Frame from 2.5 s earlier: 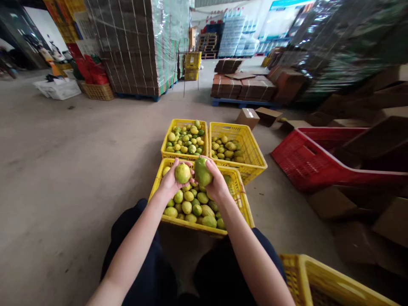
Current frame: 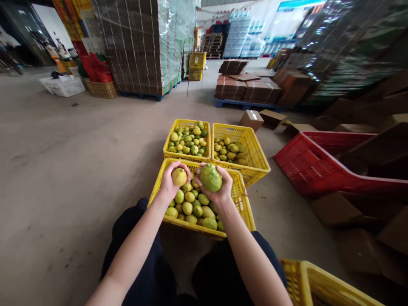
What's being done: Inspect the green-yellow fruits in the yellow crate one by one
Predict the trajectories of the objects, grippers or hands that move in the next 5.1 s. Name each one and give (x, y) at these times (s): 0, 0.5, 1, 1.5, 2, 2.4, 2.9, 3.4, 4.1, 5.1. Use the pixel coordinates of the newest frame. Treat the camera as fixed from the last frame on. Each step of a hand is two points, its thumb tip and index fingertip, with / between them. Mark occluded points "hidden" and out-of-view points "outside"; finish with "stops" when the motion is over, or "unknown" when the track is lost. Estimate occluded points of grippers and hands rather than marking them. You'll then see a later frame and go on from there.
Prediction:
small yellow lemon: (179, 177) (182, 168) (179, 173) (193, 215) hidden hidden hidden hidden hidden hidden
large bumpy green lemon: (210, 178) (207, 175) (210, 175) (236, 172) (249, 172) (244, 172) (205, 206) hidden hidden hidden
left hand: (180, 160)/(184, 170) (178, 161)/(184, 157) (176, 163)/(178, 160) (192, 203)/(196, 204) (191, 132)/(191, 135) (188, 185)/(186, 188) (184, 194)/(183, 190) (185, 187)/(183, 184) (180, 184)/(177, 180) (189, 181)/(186, 183)
right hand: (214, 165)/(207, 165) (213, 164)/(202, 160) (217, 165)/(212, 159) (245, 164)/(238, 157) (257, 166)/(249, 157) (251, 165)/(244, 158) (208, 199)/(205, 197) (234, 150)/(234, 151) (211, 201)/(215, 194) (230, 174)/(224, 167)

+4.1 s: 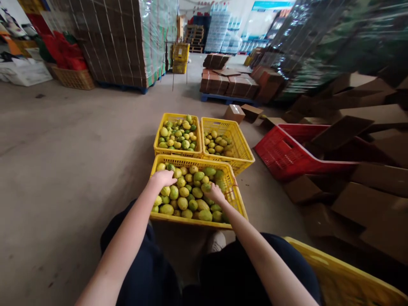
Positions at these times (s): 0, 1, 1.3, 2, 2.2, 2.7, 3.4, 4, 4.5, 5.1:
oval yellowish lemon: hidden (222, 170) (216, 185) (225, 174) (224, 172) (229, 180) (222, 176) (221, 180) (226, 190) (225, 190)
large round yellow-green lemon: hidden hidden hidden (182, 171) (195, 155) (189, 166) (189, 166) (193, 172) (195, 183) (193, 182)
left hand: (177, 181)/(172, 177) (184, 177)/(180, 179) (186, 190)/(181, 187) (187, 180)/(179, 167) (197, 158)/(191, 148) (180, 154)/(189, 149) (179, 155)/(190, 154) (190, 156)/(195, 158) (197, 165)/(197, 174) (195, 164)/(197, 173)
right hand: (205, 194)/(208, 187) (227, 168)/(221, 161) (216, 172)/(214, 173) (228, 161)/(227, 166) (226, 162)/(226, 164) (234, 167)/(232, 167) (227, 166)/(219, 164) (227, 163)/(220, 164) (225, 174)/(225, 180) (223, 172)/(224, 179)

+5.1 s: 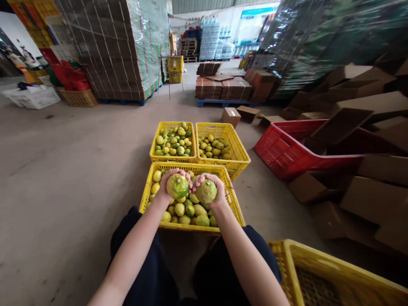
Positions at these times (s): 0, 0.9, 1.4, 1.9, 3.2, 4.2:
oval yellowish lemon: (206, 191) (204, 175) (192, 177) (181, 179) (176, 177) (175, 176)
large round yellow-green lemon: (177, 186) (181, 179) (181, 187) hidden (204, 179) (201, 179)
left hand: (178, 168)/(181, 176) (177, 166)/(186, 158) (179, 170)/(179, 172) (177, 168)/(179, 169) (171, 169)/(175, 166) (171, 169)/(173, 165)
right hand: (204, 175)/(205, 181) (209, 163)/(207, 163) (180, 183)/(175, 173) unknown

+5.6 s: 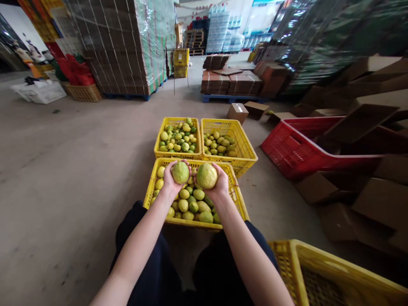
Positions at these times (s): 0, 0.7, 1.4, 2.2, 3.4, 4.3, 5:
oval yellowish lemon: (180, 173) (180, 181) (180, 183) (181, 176) (179, 174) (187, 178) (186, 177)
large round yellow-green lemon: (207, 176) (208, 182) (208, 184) hidden (214, 175) (201, 168) (190, 167)
left hand: (178, 162)/(183, 159) (179, 166)/(183, 172) (181, 166)/(182, 173) (178, 166)/(182, 163) (174, 167)/(179, 164) (185, 163)/(191, 161) (178, 159)/(189, 160)

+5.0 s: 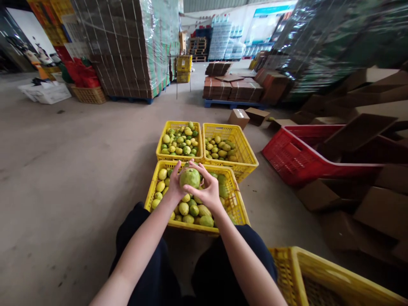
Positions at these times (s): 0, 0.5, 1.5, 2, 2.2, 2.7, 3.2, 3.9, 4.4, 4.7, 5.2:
oval yellowish lemon: (189, 179) (213, 170) (204, 175) (204, 177) (207, 179) (207, 183) (208, 187) (207, 188) (210, 178) (206, 176) (202, 177)
large round yellow-green lemon: (193, 170) (186, 169) (182, 172) (182, 173) (183, 175) (184, 183) (183, 186) (181, 188) (183, 176) (183, 175) (179, 175)
left hand: (181, 162)/(191, 163) (176, 162)/(185, 160) (173, 161)/(181, 163) (176, 164)/(185, 161) (179, 160)/(187, 163) (183, 167)/(190, 176) (184, 170)/(188, 181) (185, 173)/(188, 183) (180, 160)/(186, 163) (178, 162)/(183, 165) (171, 166)/(176, 168)
right hand: (184, 186)/(189, 168) (216, 164)/(215, 160) (209, 166)/(206, 166) (208, 164)/(204, 166) (209, 164)/(204, 167) (208, 172)/(200, 175) (207, 176)/(200, 179) (206, 177)/(199, 180) (214, 167)/(211, 167) (211, 168)/(206, 167) (206, 170)/(200, 171)

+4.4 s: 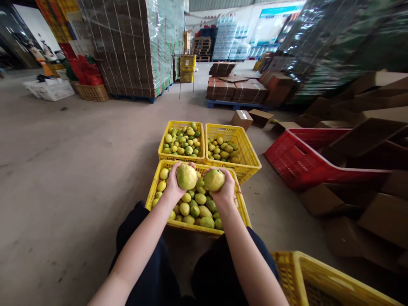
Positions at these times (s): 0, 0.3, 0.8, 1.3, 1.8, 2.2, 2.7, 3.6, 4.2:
oval yellowish lemon: (214, 179) (209, 178) (205, 178) (204, 178) (205, 177) (206, 177) (204, 174) (205, 179) (206, 190)
large round yellow-green lemon: (186, 177) (186, 176) (181, 176) (181, 176) (180, 176) (180, 173) (181, 169) (181, 175) (179, 185)
left hand: (183, 160)/(189, 164) (181, 163)/(186, 166) (174, 166)/(178, 168) (173, 166)/(178, 168) (172, 166)/(177, 167) (173, 166)/(178, 163) (174, 163)/(180, 160) (174, 159)/(181, 160) (177, 167)/(178, 173)
right hand: (218, 168)/(214, 169) (215, 170)/(209, 168) (208, 171)/(203, 172) (208, 171)/(203, 171) (210, 171)/(203, 171) (211, 170)/(203, 170) (205, 169)/(207, 168) (192, 187)/(201, 169) (195, 199)/(198, 183)

